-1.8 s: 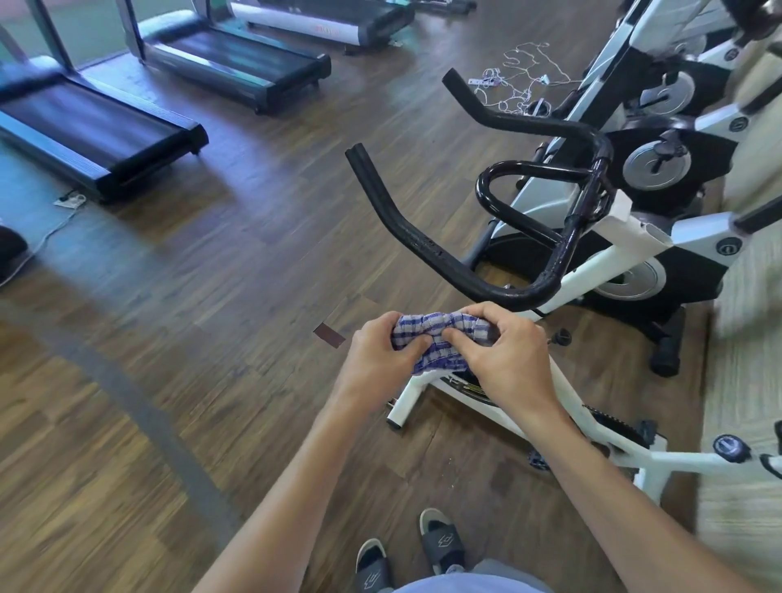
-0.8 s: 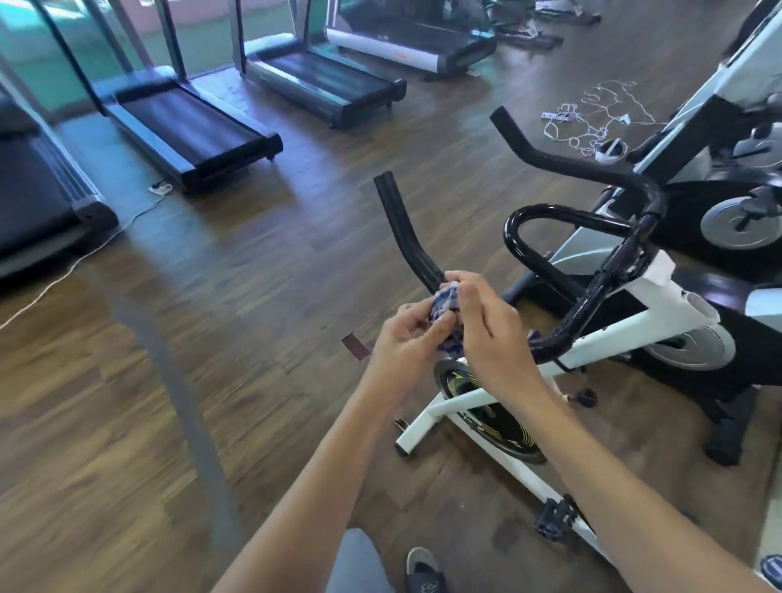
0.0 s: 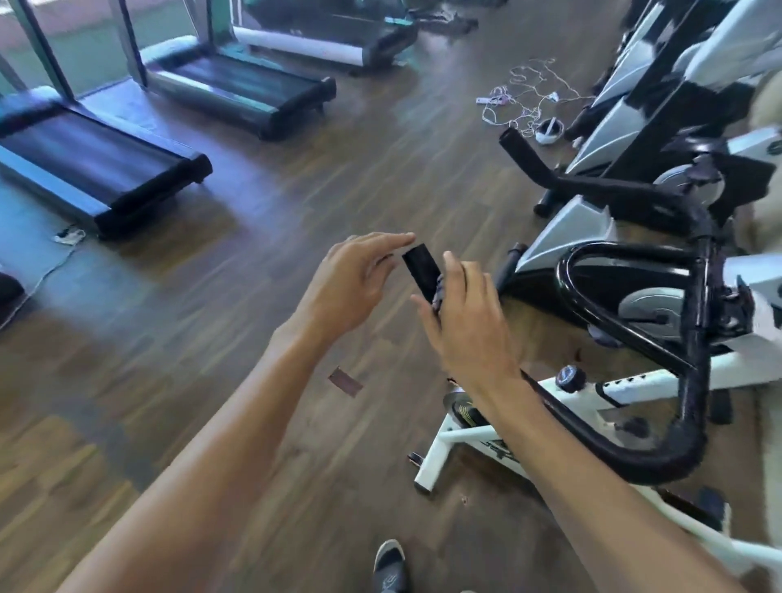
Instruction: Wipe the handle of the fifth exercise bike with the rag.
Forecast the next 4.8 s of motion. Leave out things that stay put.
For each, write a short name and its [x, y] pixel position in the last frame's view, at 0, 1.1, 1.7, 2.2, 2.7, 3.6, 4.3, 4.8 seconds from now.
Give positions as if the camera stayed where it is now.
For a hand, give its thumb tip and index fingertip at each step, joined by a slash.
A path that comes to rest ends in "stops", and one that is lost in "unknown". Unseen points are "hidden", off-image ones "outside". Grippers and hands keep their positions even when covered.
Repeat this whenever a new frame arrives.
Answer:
blue and white checkered rag: [440, 293] [421, 247] [458, 303] [452, 292] [423, 270] [424, 295] [437, 309] [425, 281]
left hand: [394, 255]/[410, 235] [409, 253]/[423, 242] [405, 253]/[424, 242] [409, 251]/[427, 241] [400, 210]/[420, 219] [423, 247]/[434, 259] [412, 249]/[436, 256] [407, 239]/[417, 245]
right hand: [419, 290]/[457, 255] [394, 237]/[461, 230] [452, 296]/[485, 299] [451, 292]/[472, 287] [408, 257]/[454, 257] [417, 286]/[462, 271] [429, 313]/[441, 299] [422, 283]/[423, 274]

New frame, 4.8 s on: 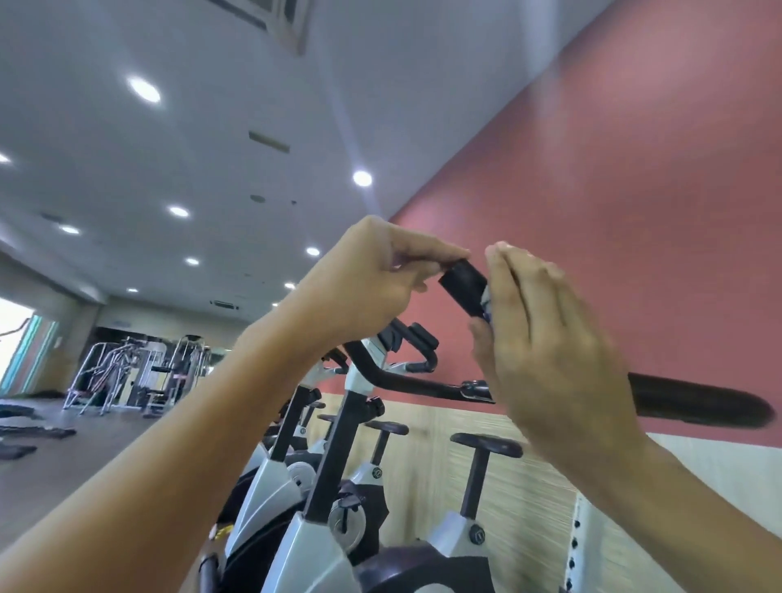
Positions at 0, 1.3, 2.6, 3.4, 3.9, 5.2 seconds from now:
blue and white checkered rag: [487, 302] [657, 374] [676, 390] [693, 374] [631, 359] hidden
left hand: [430, 269]/[465, 253] [537, 329]/[518, 335] [554, 317]/[522, 330] [543, 311]/[509, 324] [536, 293]/[495, 322] [532, 364]/[555, 340]
right hand: [491, 299]/[519, 248] [663, 373]/[661, 327] [690, 385]/[685, 345] [709, 373]/[677, 354] [649, 359]/[622, 350] [621, 366]/[611, 390]

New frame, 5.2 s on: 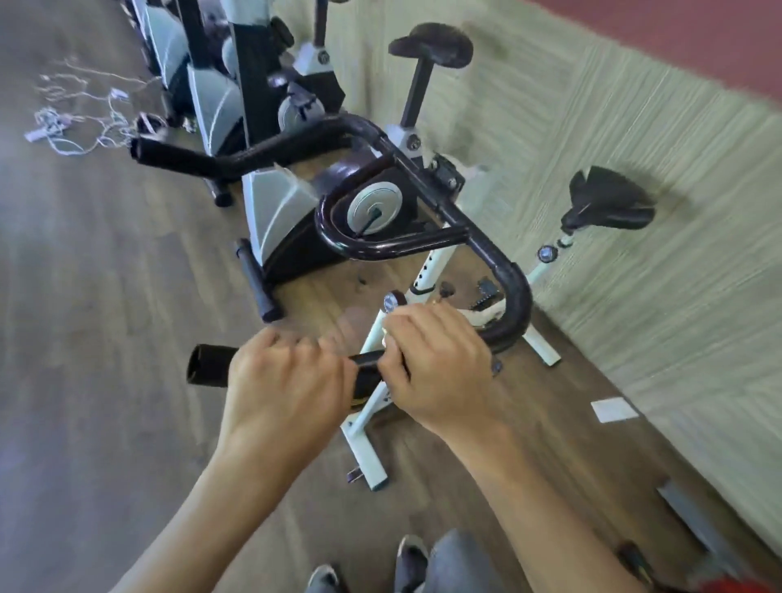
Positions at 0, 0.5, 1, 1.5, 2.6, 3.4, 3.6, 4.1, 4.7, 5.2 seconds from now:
blue and white checkered rag: hidden [487, 267] [473, 250] [437, 224] [342, 229] [333, 195] [334, 193] [379, 146] [430, 180] hidden
left hand: [313, 362]/[312, 392] [409, 316]/[408, 328] [421, 312]/[406, 311] [462, 292]/[415, 299] [360, 232]/[314, 250] [338, 234]/[298, 232] [337, 232]/[304, 232] [336, 231]/[311, 233] [339, 227]/[317, 234] [439, 297]/[403, 309]
right hand: [405, 329]/[397, 333] [494, 252]/[468, 263] [481, 240]/[450, 245] [450, 219]/[413, 217] [310, 228]/[305, 234] [347, 197]/[301, 197] [346, 196]/[307, 194] [379, 151]/[346, 163] [420, 194]/[431, 204] [438, 237]/[395, 225]

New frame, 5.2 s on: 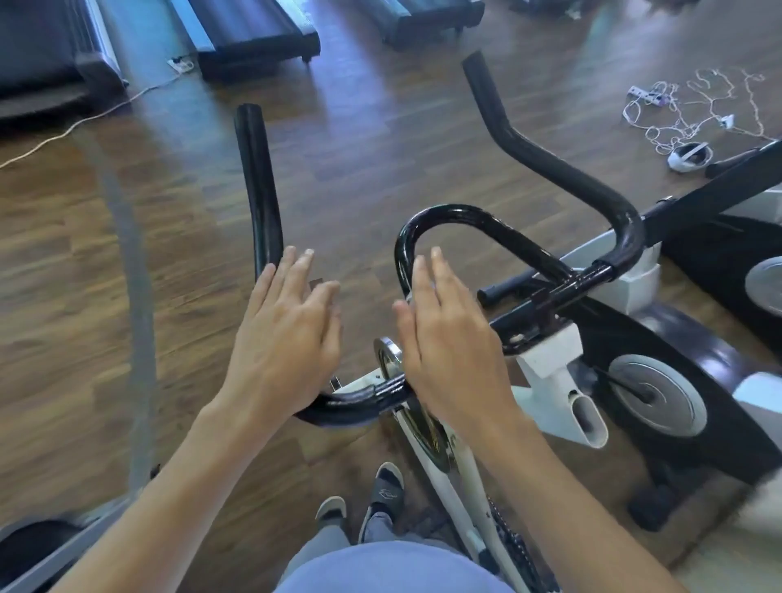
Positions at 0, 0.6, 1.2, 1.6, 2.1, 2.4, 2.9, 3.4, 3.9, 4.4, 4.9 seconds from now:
blue and white checkered rag: hidden hidden [429, 305] [425, 313] [419, 323] [430, 292] [446, 246] [397, 252] [392, 235] [396, 267] [354, 367]
left hand: [332, 308]/[332, 283] [324, 330]/[315, 281] [329, 330]/[322, 284] [329, 332]/[325, 290] [324, 336]/[325, 288] [321, 341]/[324, 292] [324, 339]/[328, 295] [325, 339]/[330, 296] [325, 338]/[331, 299] [323, 335]/[330, 301] [313, 331]/[325, 293]
right hand: [404, 304]/[426, 265] [395, 346]/[412, 302] [437, 338]/[445, 300] [428, 314]/[484, 297] [420, 340]/[436, 296] [408, 287]/[425, 250] [395, 278]/[394, 229] [377, 264]/[415, 212] [390, 251]/[408, 210] [407, 286]/[419, 244] [362, 363]/[358, 347]

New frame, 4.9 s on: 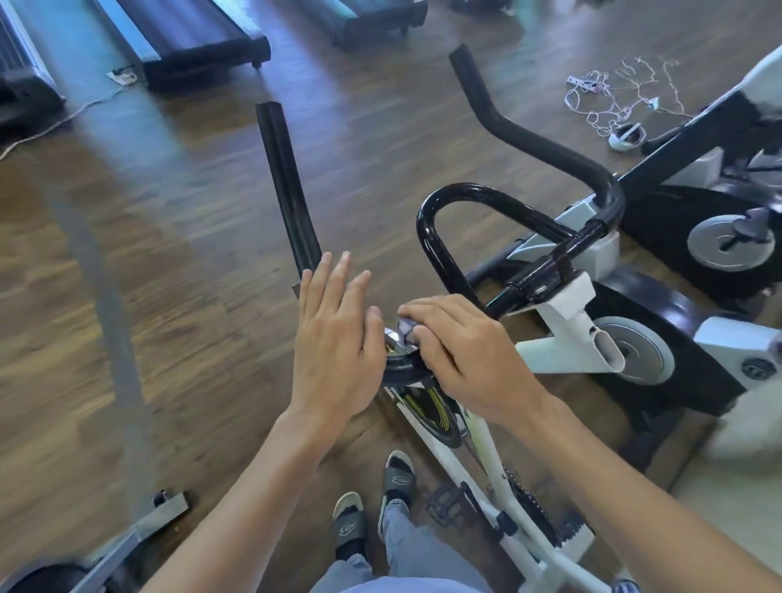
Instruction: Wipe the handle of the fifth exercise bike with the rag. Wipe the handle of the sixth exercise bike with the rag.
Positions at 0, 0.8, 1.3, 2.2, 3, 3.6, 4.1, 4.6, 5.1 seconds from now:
blue and white checkered rag: [408, 330] [343, 274] [309, 244] [261, 9] [446, 17] [486, 52] [485, 54] [481, 79] [475, 87]
left hand: [366, 303]/[367, 270] [285, 243]/[302, 207] [252, 188]/[289, 165] [248, 60]/[276, 60] [411, 33]/[431, 39] [526, 67]/[534, 71] [514, 73]/[497, 96] [514, 115]/[498, 141] [541, 123]/[528, 153]
right hand: [418, 323]/[405, 314] [310, 319]/[332, 275] [299, 258]/[333, 237] outside [447, 5]/[474, 10] [496, 40]/[504, 62] [484, 44]/[496, 66] [478, 74]/[474, 76] [501, 100]/[495, 107]

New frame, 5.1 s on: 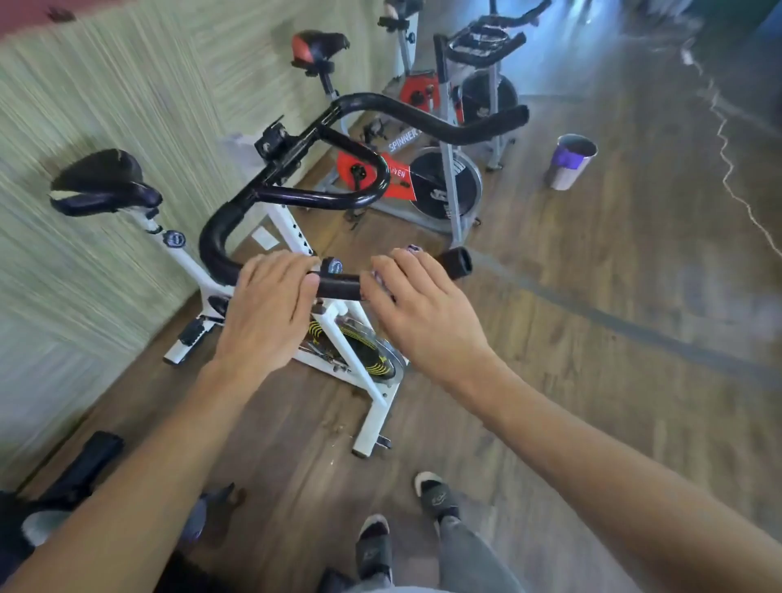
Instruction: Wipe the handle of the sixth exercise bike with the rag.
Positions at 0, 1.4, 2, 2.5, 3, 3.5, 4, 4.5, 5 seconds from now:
blue and white checkered rag: [413, 252] [324, 284] [301, 272] [398, 268] [369, 284] [362, 284] [330, 283] [368, 300] [419, 287]
left hand: [312, 275]/[318, 268] [252, 265]/[266, 249] [249, 267]/[265, 249] [250, 272]/[258, 268] [258, 267]/[255, 276] [255, 261]/[261, 282] [257, 264]/[258, 294] [256, 269]/[271, 298] [291, 287]/[311, 254]
right hand: [377, 288]/[378, 270] [331, 290]/[343, 253] [299, 282]/[327, 262] [400, 261]/[426, 244] [383, 282]/[388, 251] [385, 276]/[384, 250] [327, 288]/[332, 250] [372, 305]/[373, 289] [420, 302]/[453, 271]

